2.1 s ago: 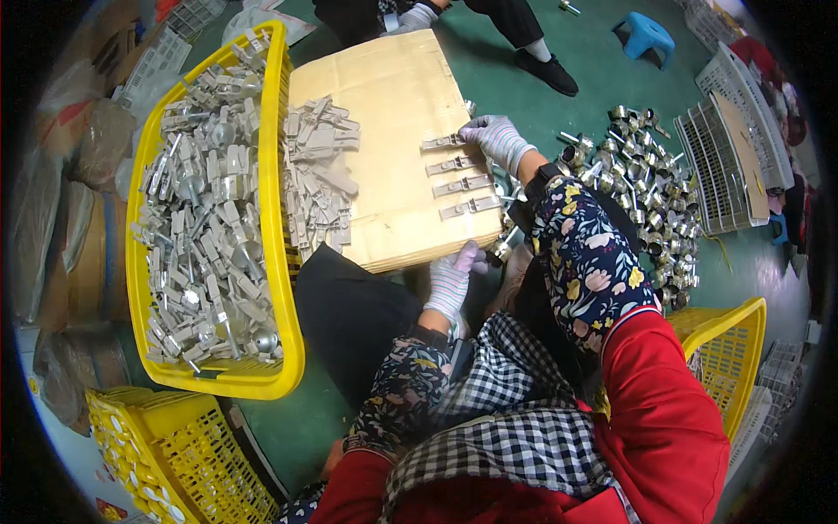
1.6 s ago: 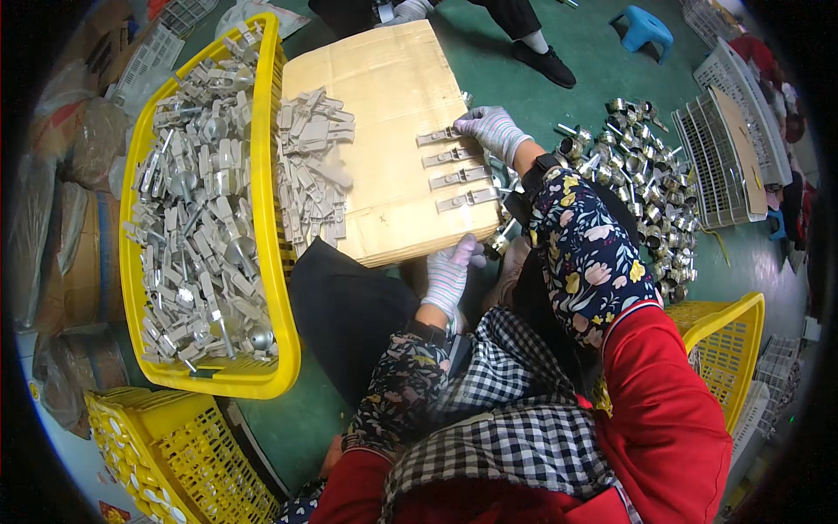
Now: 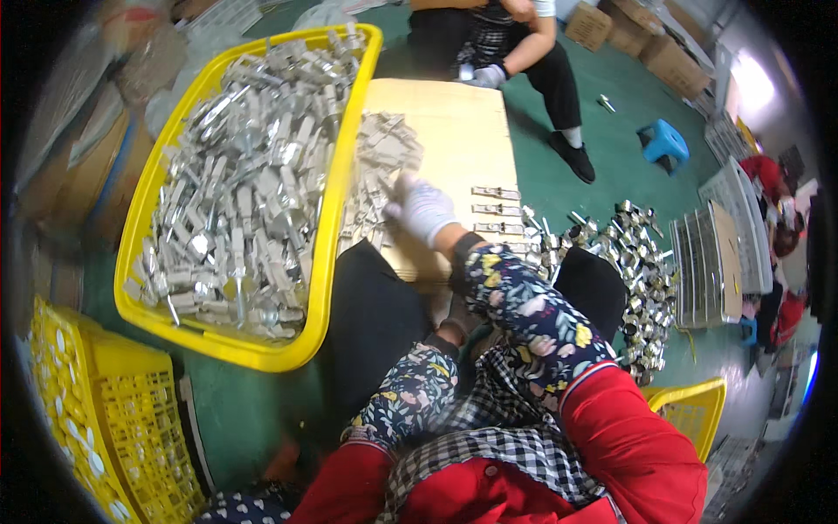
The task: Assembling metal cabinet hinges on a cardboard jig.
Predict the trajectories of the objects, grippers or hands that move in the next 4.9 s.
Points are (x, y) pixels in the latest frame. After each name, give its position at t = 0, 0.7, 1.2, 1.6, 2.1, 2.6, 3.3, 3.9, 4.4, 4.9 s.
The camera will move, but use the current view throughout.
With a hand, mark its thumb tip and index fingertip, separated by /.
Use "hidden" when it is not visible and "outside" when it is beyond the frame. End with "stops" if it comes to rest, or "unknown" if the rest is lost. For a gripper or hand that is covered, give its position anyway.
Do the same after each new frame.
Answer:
flat grey metal hinge clip: (397, 194) (467, 155) (463, 172) (461, 176) (460, 176) (462, 178) (470, 176) stops
flat grey metal hinge clip: hidden hidden hidden hidden hidden hidden (381, 243) (394, 240) (467, 150) (463, 161)
left hand: (463, 280)/(473, 270) (477, 284)/(478, 291) (475, 283)/(475, 292) (474, 286)/(474, 294) (474, 284)/(475, 294) (475, 284)/(478, 297) (442, 291)/(451, 278) (462, 301)/(465, 286) (472, 288)/(474, 295) (474, 291)/(474, 296)
right hand: (382, 208)/(394, 197) (484, 162)/(480, 157) (480, 168)/(480, 169) (475, 172)/(477, 173) (475, 172)/(480, 172) (478, 174)/(483, 173) (382, 235)/(380, 229) (415, 237)/(420, 231) (475, 155)/(476, 153) (473, 163)/(473, 163)

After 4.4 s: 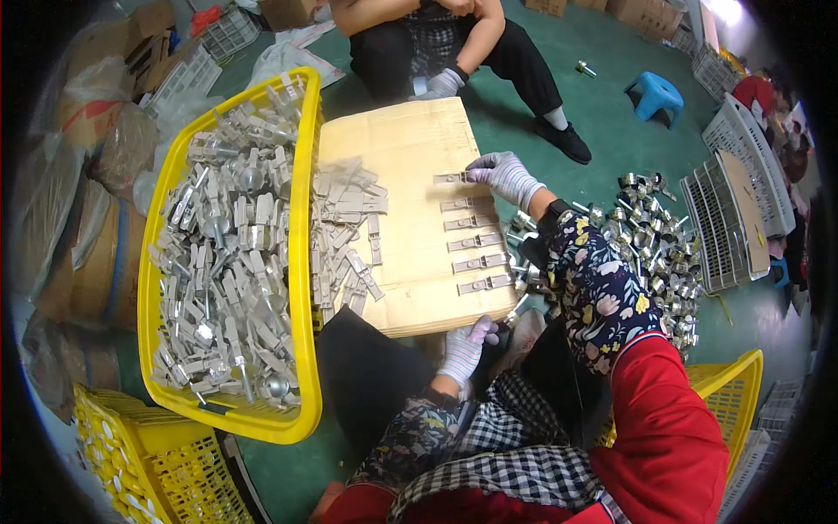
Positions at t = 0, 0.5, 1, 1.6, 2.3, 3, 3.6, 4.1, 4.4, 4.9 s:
round metal cup with threaded stem: hidden hidden hidden hidden hidden hidden (497, 309) (526, 268) (480, 260) (469, 268)
left hand: (486, 316)/(491, 320) (487, 320)/(490, 323) (487, 321)/(490, 322) (488, 319)/(491, 321) (478, 308)/(485, 315) (467, 317)/(468, 322) (472, 313)/(475, 318) (489, 307)/(494, 312) (493, 307)/(497, 310) (500, 311)/(503, 316)
right hand: (469, 176)/(470, 172) (470, 181)/(472, 180) (468, 181)/(473, 182) (471, 177)/(482, 168) (531, 276)/(536, 272) (479, 315)/(480, 318) (497, 302)/(502, 298) (529, 288)/(539, 241) (488, 284)/(483, 235) (484, 284)/(468, 247)

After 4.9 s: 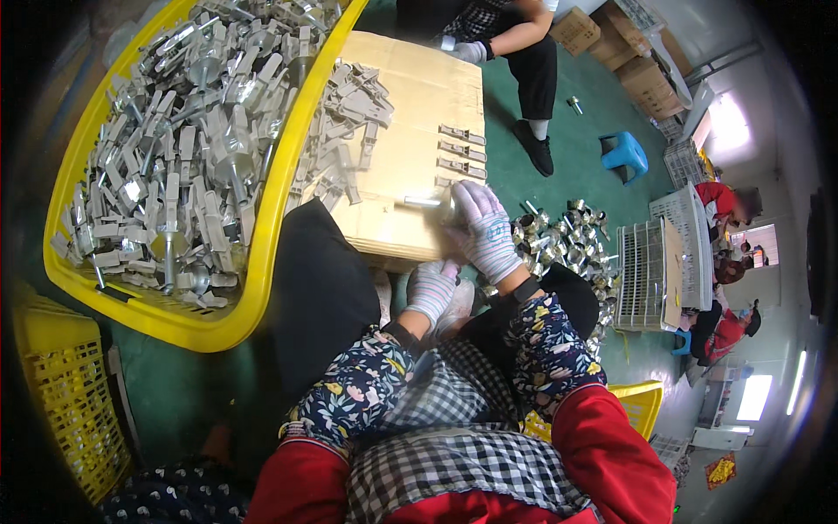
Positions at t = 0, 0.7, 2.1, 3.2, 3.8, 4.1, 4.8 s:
round metal cup with threaded stem: (449, 207) (444, 212) (455, 200) (456, 179) (456, 169) (457, 170) (460, 157)
left hand: (453, 263)/(450, 270) (458, 234)/(458, 252) (457, 208)/(434, 199) (440, 173)/(431, 177) (445, 168)/(431, 175) (450, 166)/(433, 177) (448, 156)/(437, 159)
right hand: (454, 228)/(460, 185) (456, 243)/(456, 193) (460, 201)/(463, 172) (456, 201)/(458, 160) (460, 192)/(464, 134) (458, 184)/(462, 144) (465, 181)/(463, 147)

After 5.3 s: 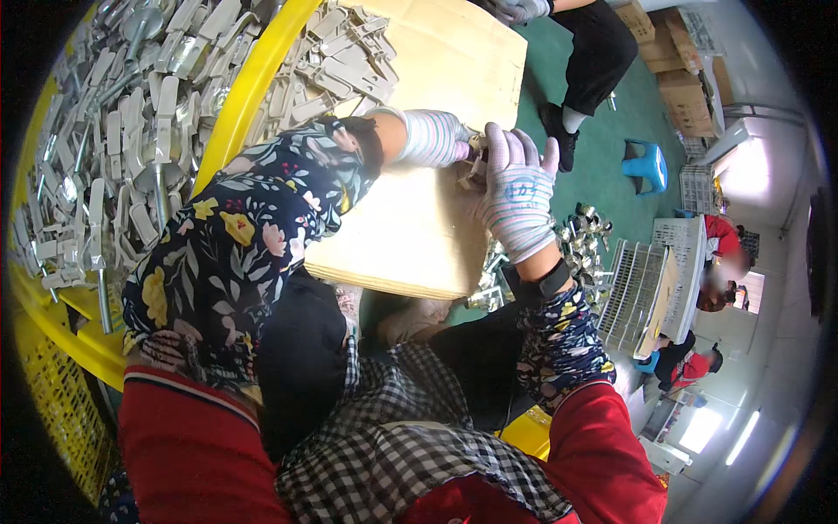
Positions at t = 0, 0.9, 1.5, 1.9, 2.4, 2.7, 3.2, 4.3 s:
round metal cup with threaded stem: (475, 164) (481, 147) (489, 138) (474, 137) (484, 108) (474, 100) (474, 99) (468, 159)
left hand: (464, 153)/(454, 154) (457, 110)/(443, 110) (468, 136)/(460, 133) (460, 129)/(444, 130) (469, 103)/(462, 96) (463, 98)/(454, 99) (466, 95)/(458, 86) (477, 149)/(457, 145)
right hand: (477, 173)/(495, 126) (485, 184)/(491, 126) (478, 174)/(482, 123) (471, 159)/(501, 103) (497, 137)/(497, 113) (480, 108)/(505, 70) (483, 105)/(491, 88) (480, 188)/(487, 170)

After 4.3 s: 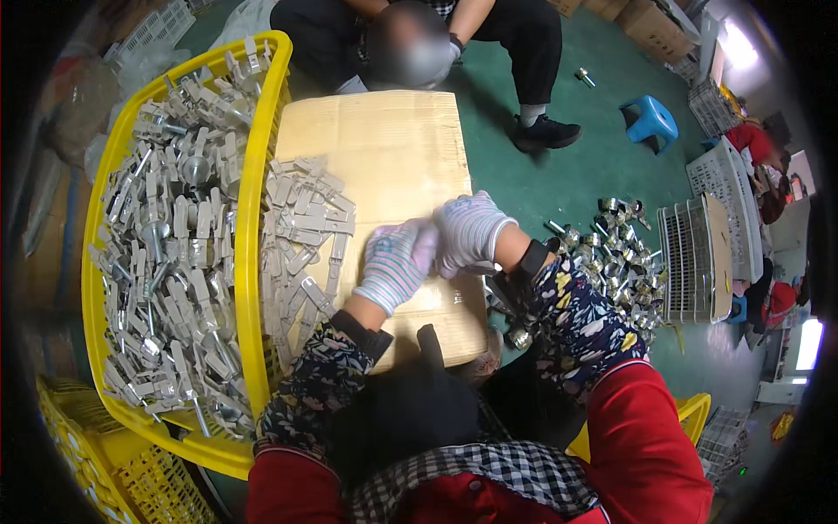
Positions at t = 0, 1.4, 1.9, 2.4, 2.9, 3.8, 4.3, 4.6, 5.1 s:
round metal cup with threaded stem: (437, 242) (440, 276) (434, 206) (430, 159) (432, 147) (428, 138) (426, 150) (439, 214) (478, 302)
left hand: (436, 234)/(426, 233) (427, 269)/(428, 254) (425, 185)/(416, 196) (423, 131)/(412, 151) (429, 125)/(424, 146) (425, 118)/(415, 127) (425, 125)/(407, 143) (424, 223)/(417, 204) (449, 348)/(428, 349)
right hand: (456, 263)/(461, 241) (450, 286)/(458, 255) (441, 228)/(444, 181) (444, 162)/(445, 136) (444, 159)/(445, 120) (438, 148)/(443, 120) (440, 167)/(446, 144) (459, 231)/(464, 218) (589, 249)/(488, 246)

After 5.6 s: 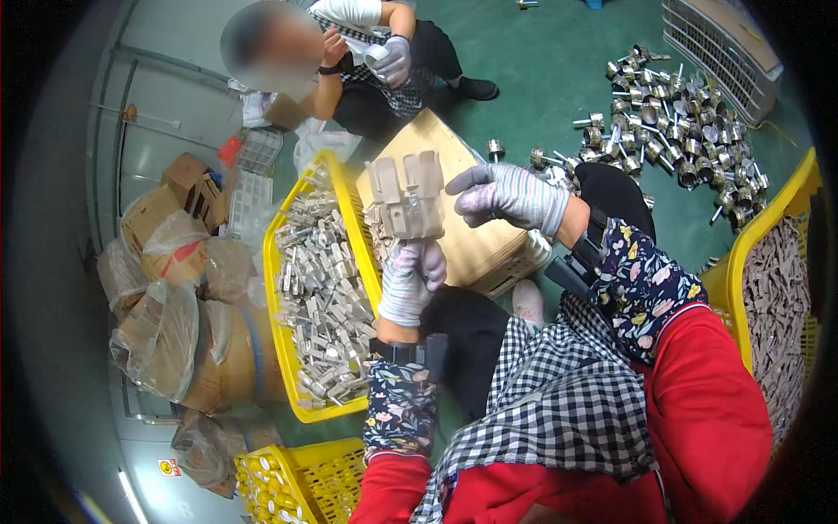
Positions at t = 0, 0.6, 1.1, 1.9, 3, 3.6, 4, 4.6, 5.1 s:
round metal cup with threaded stem: (411, 211) (444, 208) (431, 220) (431, 211) (450, 265) (451, 257) (484, 260) (475, 239) (291, 278)
left hand: (411, 236)/(435, 233) (443, 246)/(466, 247) (444, 252)/(433, 221) (450, 259)/(454, 238) (411, 292)/(478, 259) (424, 290)/(469, 256) (472, 282)/(480, 264) (486, 260)/(497, 262) (308, 287)/(323, 287)
right hand: (464, 201)/(453, 192) (461, 202)/(407, 200) (421, 281)/(416, 197) (436, 268)/(417, 231) (465, 268)/(444, 252) (463, 228)/(431, 234) (499, 196)/(455, 230) (485, 197)/(473, 194) (472, 231)/(479, 241)

